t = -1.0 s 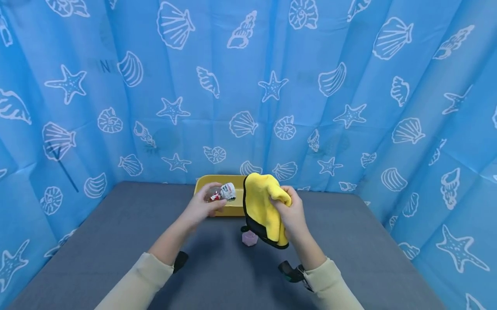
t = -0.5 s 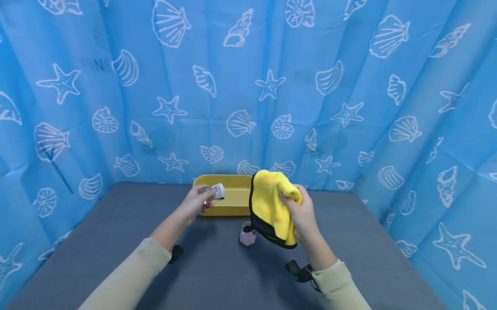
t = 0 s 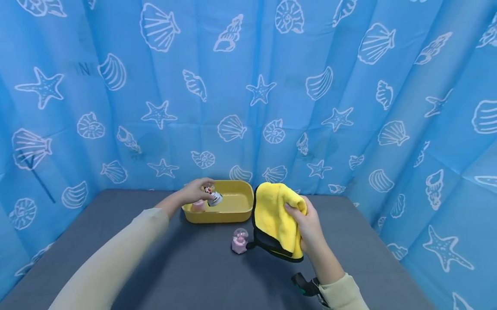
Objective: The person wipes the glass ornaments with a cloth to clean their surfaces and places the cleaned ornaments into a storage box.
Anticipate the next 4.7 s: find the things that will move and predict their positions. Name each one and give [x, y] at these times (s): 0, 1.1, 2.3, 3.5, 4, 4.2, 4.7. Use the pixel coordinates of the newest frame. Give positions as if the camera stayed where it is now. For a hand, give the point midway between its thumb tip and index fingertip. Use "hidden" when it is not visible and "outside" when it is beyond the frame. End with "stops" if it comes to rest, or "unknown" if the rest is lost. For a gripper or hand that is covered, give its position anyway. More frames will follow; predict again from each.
yellow cloth with black trim: [277, 220] [282, 226] [280, 225] [284, 229] stops
left hand: [220, 190] [223, 198] [216, 191] [218, 226] [229, 236] [234, 237] [241, 239]
right hand: [291, 202] [293, 209] [294, 206] [298, 207] [301, 208] stops

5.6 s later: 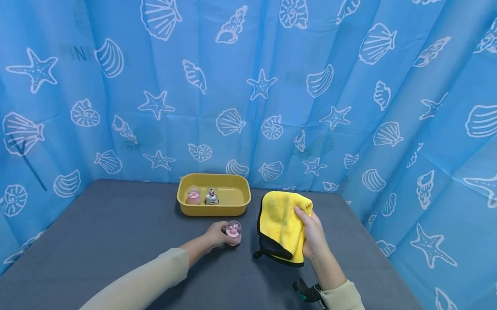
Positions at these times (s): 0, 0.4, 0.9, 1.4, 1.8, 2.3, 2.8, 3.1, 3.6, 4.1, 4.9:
snow globe with pink faceted base: [233, 232] [229, 229] [224, 223] [223, 218] [223, 214] [222, 212] [224, 217] [227, 219] [228, 218] [226, 211] [231, 217]
yellow cloth with black trim: [282, 226] [277, 226] [271, 224] [263, 223] [258, 221] [248, 217] [245, 219] [245, 220] [245, 222] [248, 213] [247, 217]
left hand: [239, 234] [237, 232] [233, 227] [232, 220] [234, 215] [234, 211] [240, 218] [242, 218] [240, 219] [237, 215] [242, 217]
right hand: [298, 205] [293, 205] [286, 203] [278, 201] [271, 200] [259, 199] [241, 211] [244, 209] [250, 202] [257, 199] [251, 200]

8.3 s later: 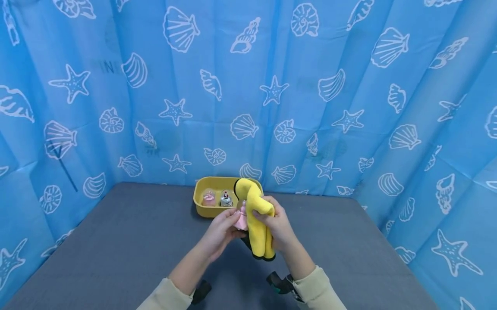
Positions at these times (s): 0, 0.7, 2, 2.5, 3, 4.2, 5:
right hand: [258, 207] [265, 201] [260, 204] [259, 205] [263, 204] [262, 208] [259, 197]

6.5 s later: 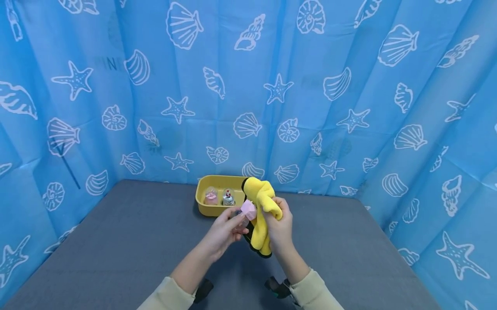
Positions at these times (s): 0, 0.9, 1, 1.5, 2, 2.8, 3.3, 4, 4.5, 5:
snow globe with pink faceted base: [246, 212] [239, 217] [241, 216] [244, 216] [239, 216] [240, 220] [245, 216] [240, 218] stops
left hand: [249, 211] [251, 214] [252, 216] [252, 221] [249, 219] stops
right hand: [268, 204] [259, 209] [261, 207] [270, 204] [259, 203] [258, 213] [264, 208] [260, 205] [257, 214] [261, 211]

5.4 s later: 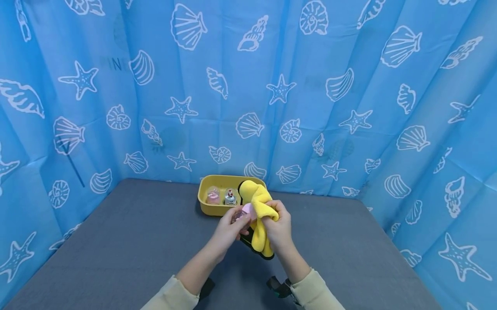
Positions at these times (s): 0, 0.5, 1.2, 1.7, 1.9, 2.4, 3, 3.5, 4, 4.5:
right hand: [267, 209] [266, 203] [259, 213] [263, 210] [265, 208] [277, 198] [257, 210] [266, 203] [263, 206] [262, 202]

